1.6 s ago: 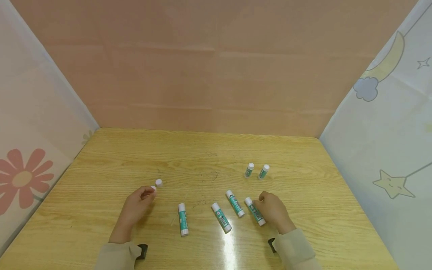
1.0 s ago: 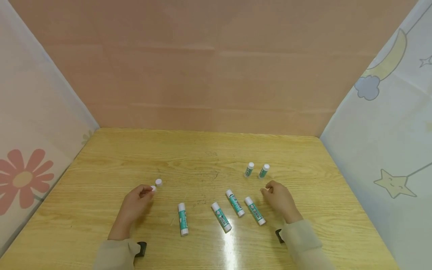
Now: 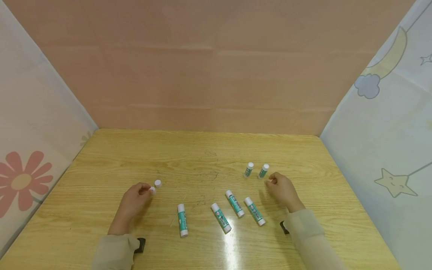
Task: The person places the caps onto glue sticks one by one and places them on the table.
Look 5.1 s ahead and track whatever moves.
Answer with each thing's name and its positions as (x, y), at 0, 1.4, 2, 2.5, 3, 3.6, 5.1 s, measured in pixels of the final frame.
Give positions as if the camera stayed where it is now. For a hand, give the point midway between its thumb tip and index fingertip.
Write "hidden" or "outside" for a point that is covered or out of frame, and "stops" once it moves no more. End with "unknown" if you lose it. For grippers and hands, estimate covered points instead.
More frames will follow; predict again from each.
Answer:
left hand: (152, 190) (152, 191) (154, 192) (155, 192) (155, 193) (151, 193) (161, 189)
right hand: (272, 182) (269, 175) (267, 173) (267, 173) (270, 175) (272, 175) (270, 179)

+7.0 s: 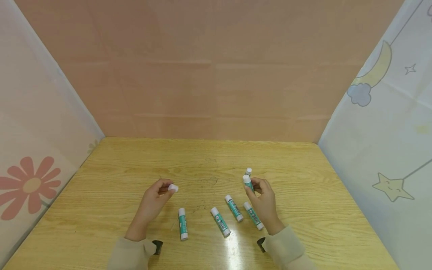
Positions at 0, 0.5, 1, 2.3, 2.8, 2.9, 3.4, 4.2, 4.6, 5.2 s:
white glue stick cap: (173, 188) (178, 188) (181, 188) (189, 190) (192, 191) (192, 191) (195, 194) (198, 195) (200, 196) (202, 197)
green and white glue stick: (248, 184) (245, 186) (241, 188) (230, 195) (227, 197) (226, 197) (223, 200) (221, 202) (219, 203) (219, 205)
left hand: (175, 189) (180, 188) (183, 188) (191, 190) (193, 191) (194, 191) (197, 194) (201, 196) (203, 197) (205, 197)
right hand: (252, 187) (246, 188) (242, 190) (229, 197) (226, 199) (225, 200) (222, 203) (219, 204) (218, 205) (216, 208)

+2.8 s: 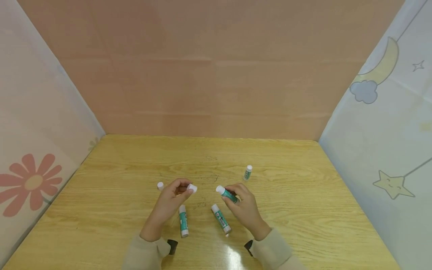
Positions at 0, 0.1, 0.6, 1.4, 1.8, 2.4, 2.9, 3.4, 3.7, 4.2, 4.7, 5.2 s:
white glue stick cap: (192, 188) (193, 189) (195, 191) (198, 193) (200, 194) (203, 194) (205, 196) (206, 198) (207, 199) (206, 199) (205, 200) (202, 202)
green and white glue stick: (227, 194) (227, 194) (224, 197) (222, 199) (220, 200) (219, 203) (219, 204) (218, 205) (218, 205) (216, 206) (212, 209) (208, 210)
left hand: (194, 189) (194, 189) (198, 192) (202, 193) (203, 195) (206, 195) (208, 197) (210, 200) (210, 199) (210, 200) (209, 201) (205, 201)
right hand: (226, 197) (226, 197) (223, 201) (219, 202) (218, 203) (216, 205) (216, 206) (215, 207) (214, 207) (212, 208) (210, 211) (207, 214)

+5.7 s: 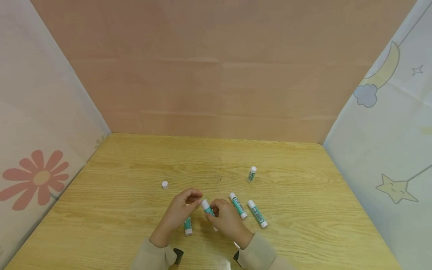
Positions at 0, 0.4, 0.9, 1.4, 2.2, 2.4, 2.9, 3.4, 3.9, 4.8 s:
white glue stick cap: (205, 204) (204, 206) (200, 211) (200, 213) stops
green and white glue stick: (210, 211) (208, 215) (205, 220) (205, 221) stops
left hand: (205, 201) (201, 200) (191, 198) (179, 194) (167, 194) stops
right hand: (210, 216) (209, 219) (206, 224) (205, 225) (206, 225) (206, 226) (206, 227) (206, 226) (208, 224) (220, 207)

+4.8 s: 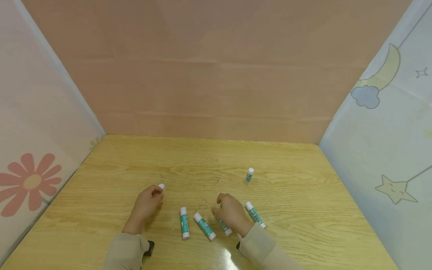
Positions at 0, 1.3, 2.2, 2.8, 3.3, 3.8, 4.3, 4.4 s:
right hand: (218, 209) (240, 194) (252, 191) (256, 186) (257, 185) (256, 182) stops

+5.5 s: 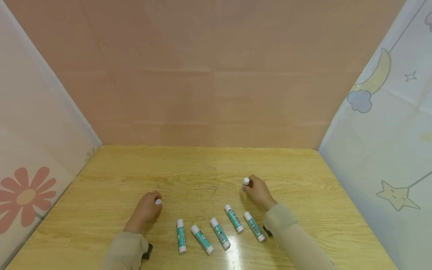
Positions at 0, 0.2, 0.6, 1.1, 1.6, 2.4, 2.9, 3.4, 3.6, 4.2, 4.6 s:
white glue stick cap: (158, 202) (158, 203) (159, 202) (162, 202) (167, 198) (173, 198) (176, 196) (179, 195) (180, 195) (183, 195) (185, 195)
green and white glue stick: (245, 184) (246, 185) (246, 186) (248, 185) (246, 186) (244, 189) (242, 191) (239, 192) (238, 193) (233, 195) (229, 197)
left hand: (161, 205) (161, 206) (161, 206) (165, 205) (170, 197) (176, 198) (178, 196) (182, 196) (182, 196) (185, 196) (187, 196)
right hand: (248, 188) (248, 189) (249, 189) (250, 186) (248, 186) (246, 189) (244, 192) (241, 194) (239, 195) (235, 197) (230, 199)

